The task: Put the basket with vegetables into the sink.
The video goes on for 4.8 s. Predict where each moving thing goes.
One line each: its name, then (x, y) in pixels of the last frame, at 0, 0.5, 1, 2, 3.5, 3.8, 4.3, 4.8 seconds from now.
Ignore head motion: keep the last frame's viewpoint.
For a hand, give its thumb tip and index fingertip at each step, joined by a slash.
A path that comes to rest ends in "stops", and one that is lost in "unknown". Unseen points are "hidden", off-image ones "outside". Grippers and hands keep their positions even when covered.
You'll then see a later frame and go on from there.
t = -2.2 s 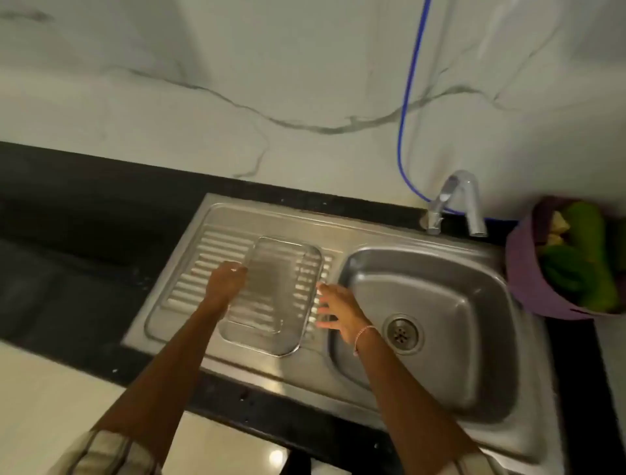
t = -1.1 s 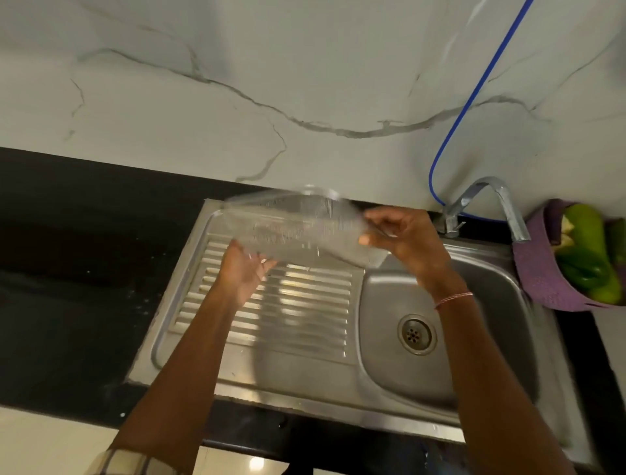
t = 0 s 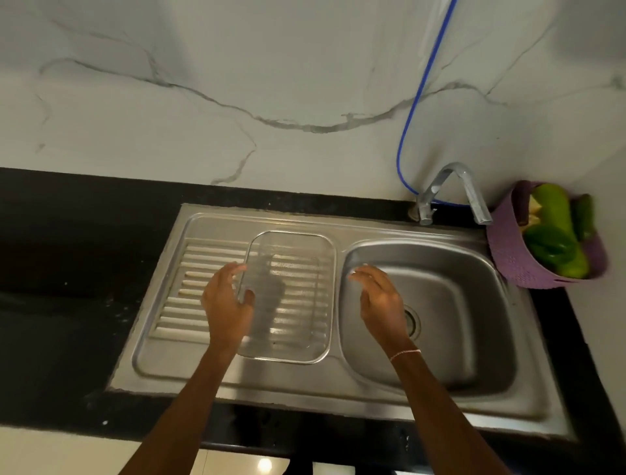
purple basket of vegetables: (546, 236) (546, 236) (551, 237) (486, 298) (416, 287) (414, 288) (415, 290) (416, 295)
small green cucumber: (584, 216) (584, 216) (584, 216) (500, 265) (411, 260) stops
long purple eggplant: (521, 203) (521, 203) (521, 203) (446, 289) (399, 303) (397, 304) (394, 301) (394, 299)
small orange carrot: hidden (566, 231) (566, 231) (493, 294) (418, 286) (414, 288) stops
left hand: (252, 291)/(244, 267) (452, 281)/(458, 286) (449, 274)/(464, 271) (444, 245)/(449, 254) (378, 286)/(383, 285) (375, 289)/(368, 291) stops
right hand: (368, 290)/(354, 276) (566, 284)/(566, 277) (560, 275)/(558, 268) (537, 353)/(529, 325) (465, 298)/(452, 285) (463, 299)/(451, 290) stops

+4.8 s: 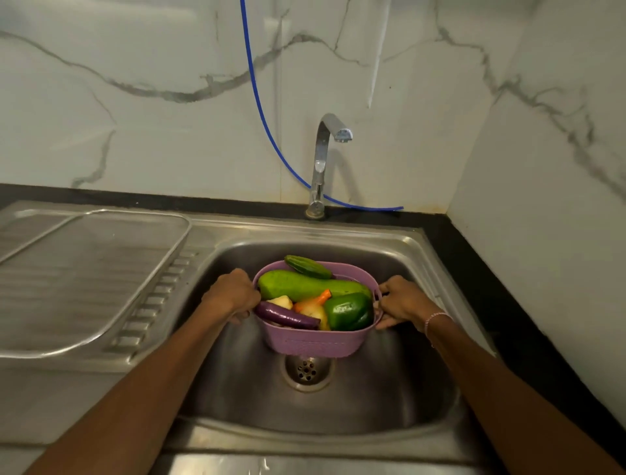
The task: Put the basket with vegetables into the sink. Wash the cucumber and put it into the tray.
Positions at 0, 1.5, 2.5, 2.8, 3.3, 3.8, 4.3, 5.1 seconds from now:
small green cucumber: (308, 266) (309, 266) (302, 249) (288, 243) (280, 244) (295, 251) (309, 257) (318, 251)
left hand: (253, 294)/(253, 302) (276, 292)/(272, 263) (298, 246)/(297, 234) (279, 240)/(285, 235) (269, 240)/(277, 235) (288, 250)/(292, 244) (303, 264)/(308, 246) (307, 260)/(316, 245)
right hand: (377, 307)/(371, 304) (357, 283)/(346, 276) (300, 260)/(298, 243) (326, 203)/(328, 196) (318, 223)/(297, 196) (319, 239)/(312, 231) (311, 262)/(310, 247) (321, 244)/(315, 243)

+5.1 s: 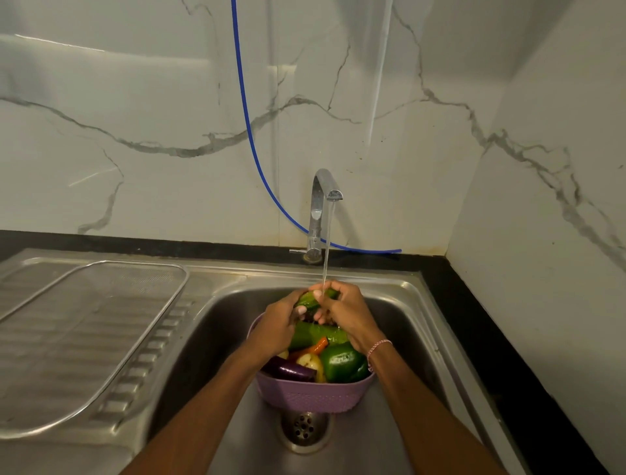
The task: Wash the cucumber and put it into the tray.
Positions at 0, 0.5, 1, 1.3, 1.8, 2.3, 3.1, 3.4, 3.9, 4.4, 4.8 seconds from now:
small green cucumber: (315, 299) (322, 294) (320, 299) (312, 297) (312, 295) (321, 294) (321, 302) (305, 297) (300, 296) (235, 301) (76, 315)
left hand: (303, 310)/(312, 293) (305, 291)/(311, 301) (315, 304)/(316, 299) (302, 299)/(307, 285) (306, 300)/(303, 302) (311, 295)/(315, 301) (311, 311)/(316, 301) (305, 305)/(305, 288) (303, 304)/(300, 281) (233, 315)/(232, 280) (70, 330)/(69, 312)
right hand: (317, 294)/(312, 292) (317, 299)/(322, 290) (308, 293)/(317, 298) (324, 296)/(318, 286) (316, 296)/(311, 284) (322, 289)/(319, 278) (316, 312)/(313, 297) (321, 293)/(317, 286) (301, 299)/(303, 289) (261, 281)/(252, 288) (256, 302)/(248, 306)

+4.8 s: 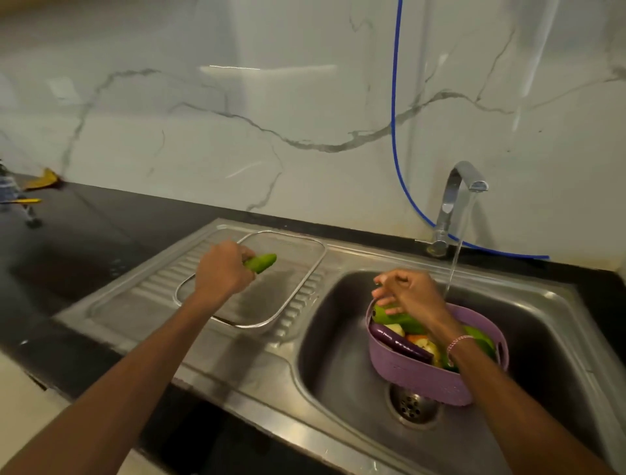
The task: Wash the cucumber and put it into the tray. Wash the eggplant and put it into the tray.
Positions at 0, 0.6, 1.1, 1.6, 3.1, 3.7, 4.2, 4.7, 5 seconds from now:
small green cucumber: (254, 264) (270, 280) stops
long purple eggplant: (400, 343) (400, 343) (404, 343) (442, 279) (456, 279) (456, 278) (454, 277) (458, 278) (456, 273)
left hand: (255, 272)/(254, 260) (366, 249)/(366, 247) (385, 350)/(400, 333) (433, 288)/(435, 284) (428, 279)/(430, 285) (424, 270)/(447, 304) (436, 286)/(446, 284) (439, 285)/(441, 276) (431, 275)/(441, 299)
right hand: (383, 279)/(376, 281) (424, 303)/(420, 307) (413, 340)/(412, 336) (442, 279)/(447, 273) (435, 279)/(439, 278) (433, 279)/(437, 270) (441, 275)/(440, 274) (448, 275)/(451, 271) (452, 269)/(446, 267)

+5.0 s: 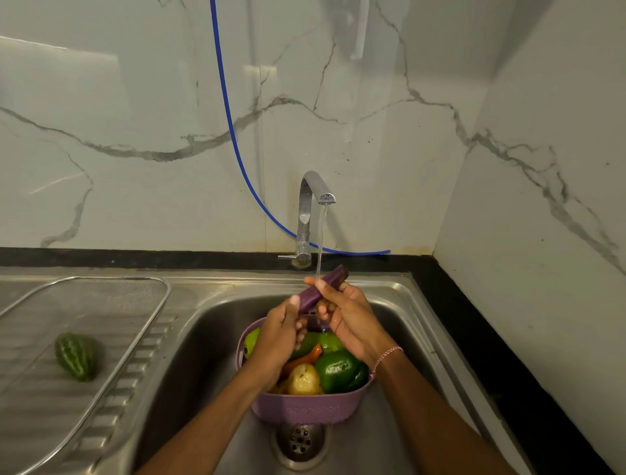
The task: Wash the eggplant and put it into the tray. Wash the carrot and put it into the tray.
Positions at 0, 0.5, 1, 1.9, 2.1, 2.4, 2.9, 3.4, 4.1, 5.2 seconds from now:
small green cucumber: (75, 356) (75, 356) (75, 356) (75, 356) (75, 356) (75, 356) (75, 356) (75, 356) (62, 395) (64, 391)
long purple eggplant: (321, 290) (321, 300) (320, 294) (311, 300) (294, 305) (255, 304) (49, 334) (30, 377) (1, 442) (13, 422)
small orange carrot: (303, 359) (303, 359) (303, 359) (303, 359) (303, 359) (303, 359) (303, 359) (303, 359) (303, 359) (305, 308)
left hand: (298, 296)/(311, 320) (313, 313)/(312, 294) (300, 297)/(313, 309) (296, 294)/(299, 310) (290, 309)/(293, 297) (254, 308)/(251, 289) (56, 349)/(49, 337) (13, 377)/outside (74, 417)/(83, 359) (305, 325)/(310, 309)
right hand: (317, 286)/(312, 283) (314, 286)/(312, 300) (306, 294)/(311, 287) (312, 290)/(311, 284) (308, 291)/(307, 283) (304, 292)/(301, 288) (233, 321)/(225, 322) (256, 316)/(252, 317) (287, 308)/(284, 312) (306, 297)/(308, 282)

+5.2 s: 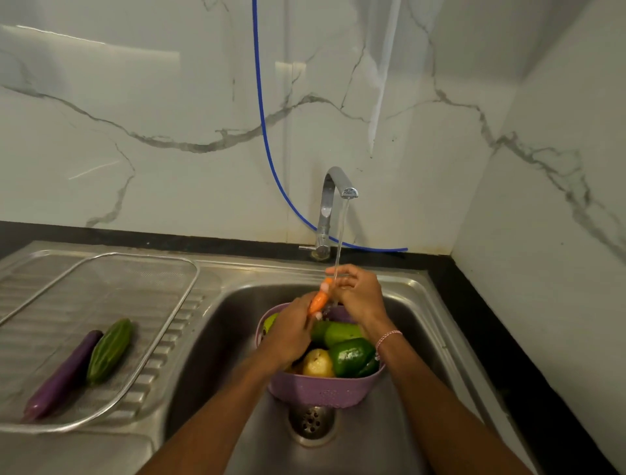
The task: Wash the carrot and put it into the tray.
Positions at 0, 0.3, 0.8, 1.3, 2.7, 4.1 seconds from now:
small orange carrot: (321, 298) (319, 289) (342, 284) (340, 278) (333, 291) (326, 296)
left hand: (322, 312)/(326, 298) (322, 296)/(327, 300) (337, 293)/(338, 288) (340, 301)/(342, 330) (329, 296)/(328, 285) (307, 284)/(321, 285)
right hand: (324, 286)/(326, 272) (313, 287)/(306, 284) (341, 267)/(336, 267) (346, 262)/(322, 275) (334, 273)/(340, 288) (318, 291)/(324, 306)

